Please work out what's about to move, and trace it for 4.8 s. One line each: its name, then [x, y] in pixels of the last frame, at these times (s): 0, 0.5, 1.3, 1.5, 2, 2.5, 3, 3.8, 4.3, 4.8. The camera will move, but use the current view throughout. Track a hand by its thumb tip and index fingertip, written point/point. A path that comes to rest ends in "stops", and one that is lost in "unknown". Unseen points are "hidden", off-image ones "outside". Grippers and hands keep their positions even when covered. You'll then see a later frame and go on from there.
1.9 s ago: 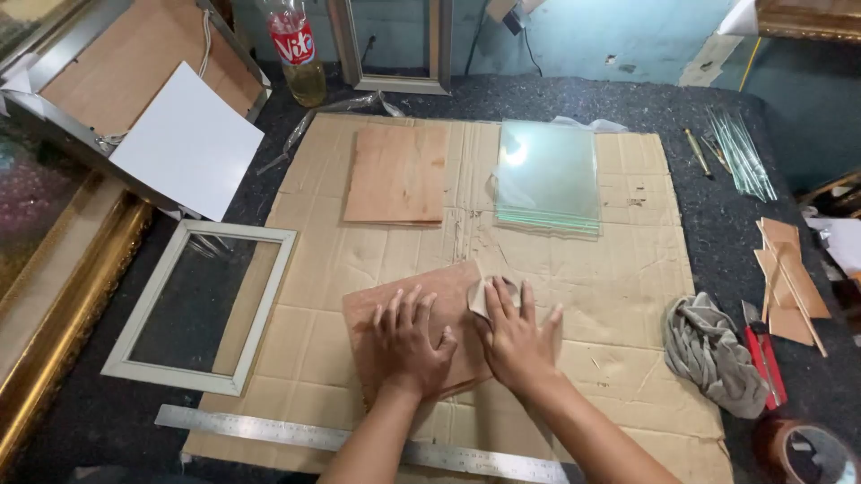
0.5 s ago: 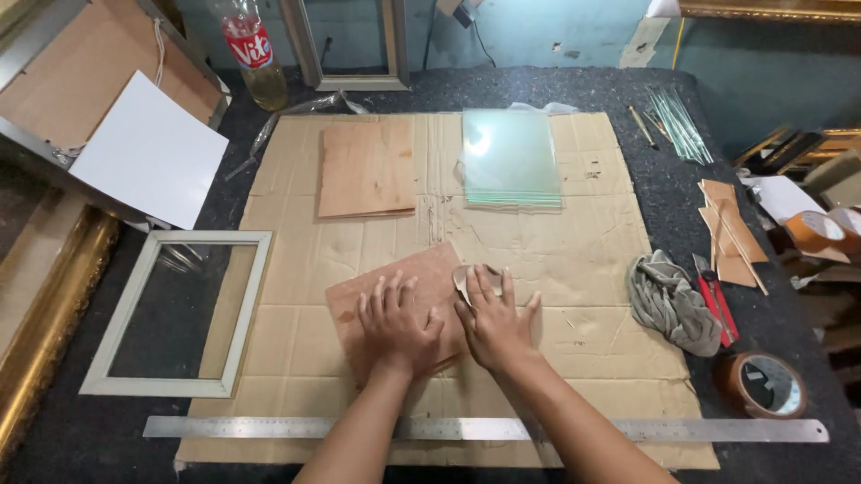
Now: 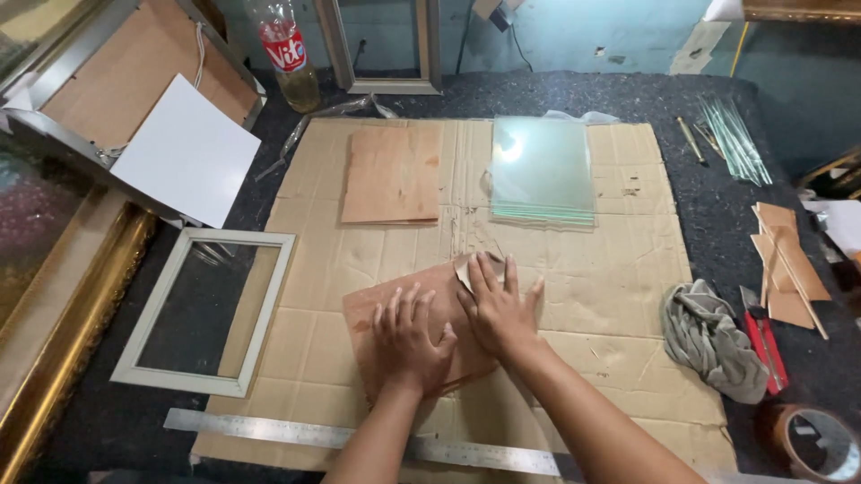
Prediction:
reddish-brown plywood board: [418, 331] [421, 332] [417, 331] [419, 331] [416, 325] [417, 326] [421, 335] [432, 344] [426, 331] [433, 325]
folded piece of sandpaper: [478, 273] [474, 259] [490, 279] [478, 261] [484, 283] [505, 338] [604, 374] [615, 347] [534, 348] [529, 371]
left hand: [447, 329]/[432, 296] [448, 327]/[432, 294] [446, 327]/[428, 295] [445, 327]/[430, 293] [446, 327]/[430, 293] [446, 327]/[430, 294] [520, 326]/[453, 283] [472, 333]/[405, 298] [362, 333]/[335, 323] [426, 332]/[408, 292]
right hand: [458, 291]/[471, 259] [458, 276]/[468, 247] [472, 300]/[489, 259] [457, 284]/[472, 249] [463, 307]/[478, 273] [483, 362]/[494, 320] [599, 389]/[588, 356] [625, 355]/[604, 356] [545, 344]/[523, 344] [532, 376]/[520, 375]

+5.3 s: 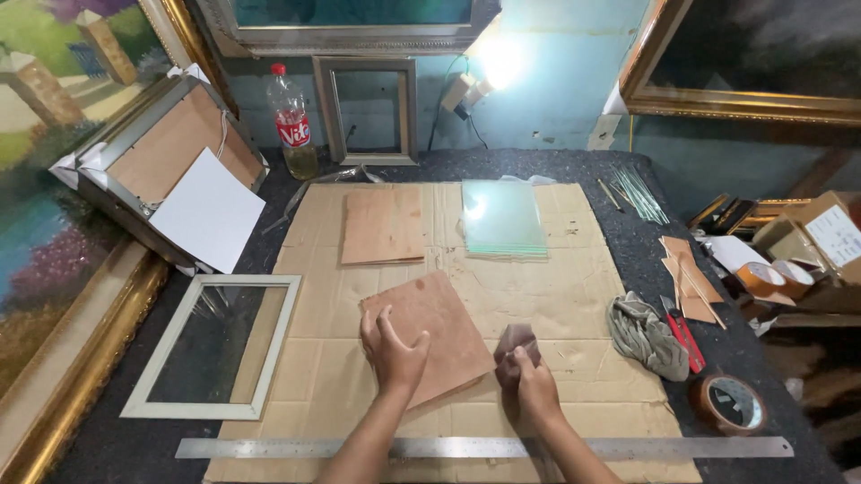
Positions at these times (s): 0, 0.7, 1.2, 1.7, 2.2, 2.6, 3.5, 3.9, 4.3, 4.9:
folded piece of sandpaper: [515, 351] [475, 313] [464, 295] [468, 299] [462, 294] [465, 312] [454, 294] [474, 345] [481, 361] [474, 344]
left hand: [423, 335]/[390, 310] [433, 333]/[407, 311] stops
right hand: [520, 348]/[512, 352] [457, 330]/[466, 302] [448, 309]/[459, 285] [449, 313]/[460, 289] [445, 296]/[455, 275] [451, 333]/[459, 301] [440, 314]/[447, 285] [457, 363]/[468, 331] [462, 382]/[473, 349] [455, 363]/[467, 330]

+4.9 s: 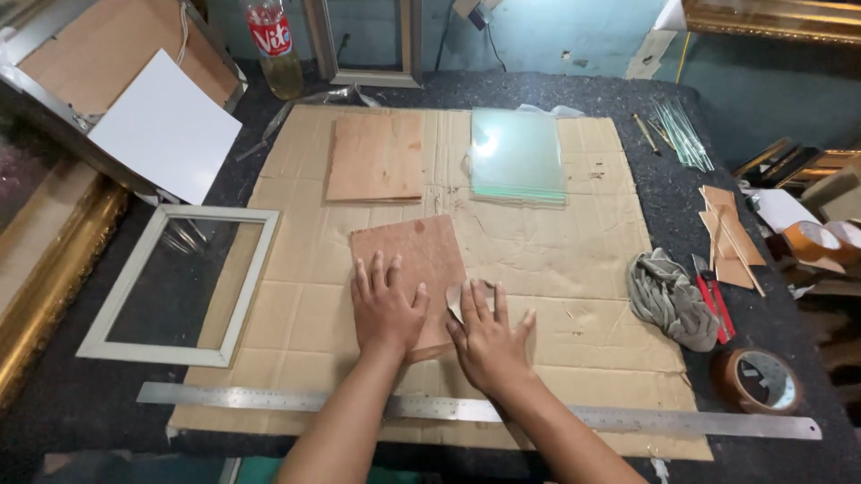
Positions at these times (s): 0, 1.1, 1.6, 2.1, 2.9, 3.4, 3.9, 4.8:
folded piece of sandpaper: [470, 301] [479, 332] [475, 280] [460, 278] [459, 268] [452, 247] [440, 220] [442, 213]
right hand: [447, 321]/[463, 285] [457, 362]/[469, 317] [480, 316]/[478, 268] [448, 304]/[453, 271] [449, 295]/[455, 265] [441, 270]/[447, 243] [431, 240]/[438, 216] [438, 235]/[440, 213]

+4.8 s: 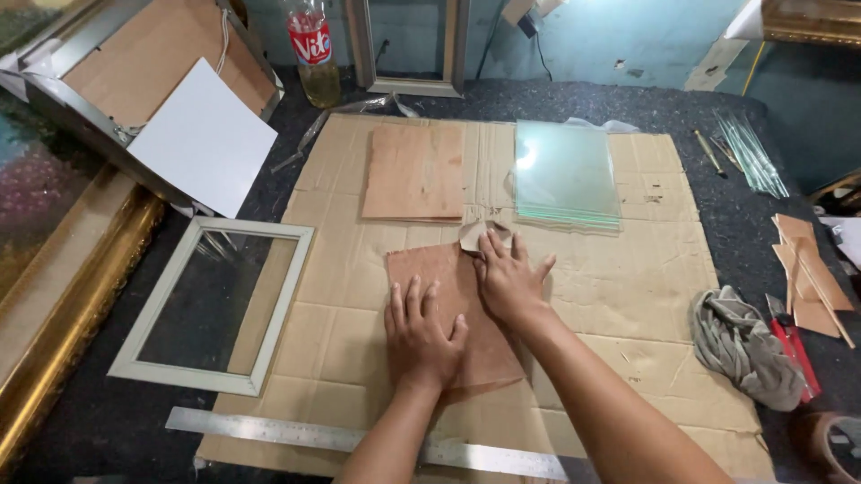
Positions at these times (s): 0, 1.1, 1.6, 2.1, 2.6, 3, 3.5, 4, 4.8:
folded piece of sandpaper: [484, 239] [515, 360] [520, 375] [510, 336] [505, 313] [506, 321] [500, 297] [504, 311] [564, 379]
right hand: [480, 263]/[482, 238] [502, 398]/[508, 356] [510, 407]/[512, 366] [502, 364]/[504, 333] [499, 339]/[500, 306] [500, 350]/[500, 317] [494, 324]/[495, 293] [500, 343]/[497, 309] [585, 399]/[572, 394]

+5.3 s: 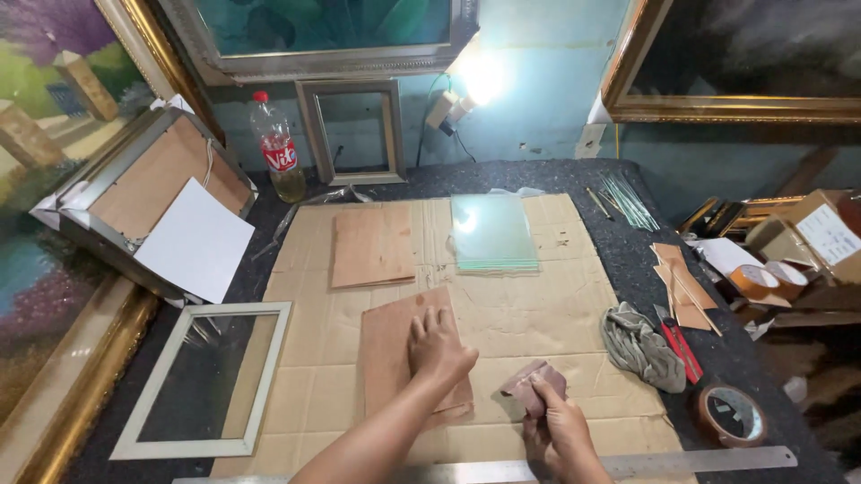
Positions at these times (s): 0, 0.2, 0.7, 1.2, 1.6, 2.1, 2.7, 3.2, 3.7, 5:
reddish-brown plywood board: [413, 355] [429, 341] [406, 373] [403, 372] stops
folded piece of sandpaper: [533, 386] [532, 386] [520, 374] [465, 334] [455, 344] [449, 335] [435, 301] [440, 315] [499, 363] [503, 353]
left hand: [469, 351]/[445, 310] [457, 349]/[470, 304] [414, 433]/[428, 410] [424, 369]/[407, 337] stops
right hand: [532, 373]/[537, 382] [528, 376]/[537, 369] [513, 384]/[519, 382] [472, 352]/[464, 333] [448, 372]/[449, 347] [444, 360]/[445, 336] [434, 324]/[432, 303] [442, 328]/[433, 303] [497, 368]/[501, 365] [514, 365]/[501, 340]

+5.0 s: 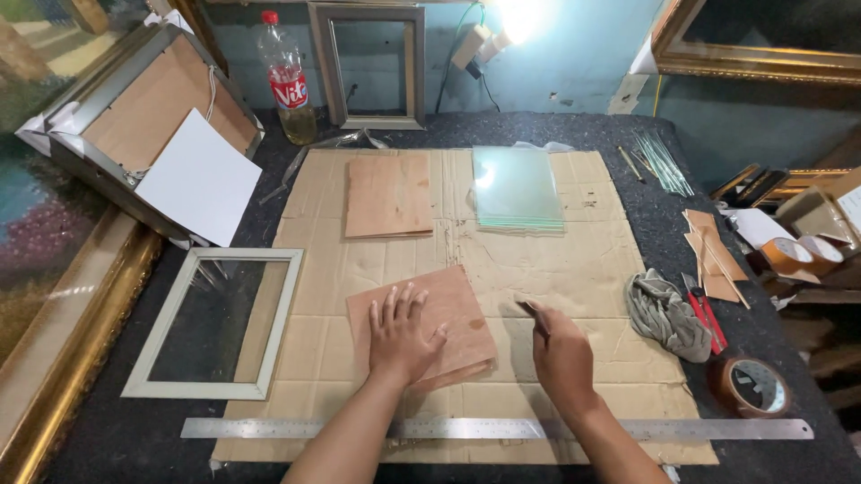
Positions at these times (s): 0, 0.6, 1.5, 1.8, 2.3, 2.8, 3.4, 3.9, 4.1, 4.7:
folded piece of sandpaper: [531, 315] [502, 327] [498, 322] [500, 324] [490, 305] [477, 275] [475, 275] [474, 297] [485, 313] [478, 287]
right hand: [542, 327]/[530, 301] [480, 342]/[489, 311] [488, 334]/[488, 309] [473, 340]/[484, 309] [467, 322]/[477, 294] [457, 290]/[466, 266] [453, 292]/[457, 264] [463, 315]/[463, 279] [484, 334]/[476, 316] [464, 298]/[468, 273]

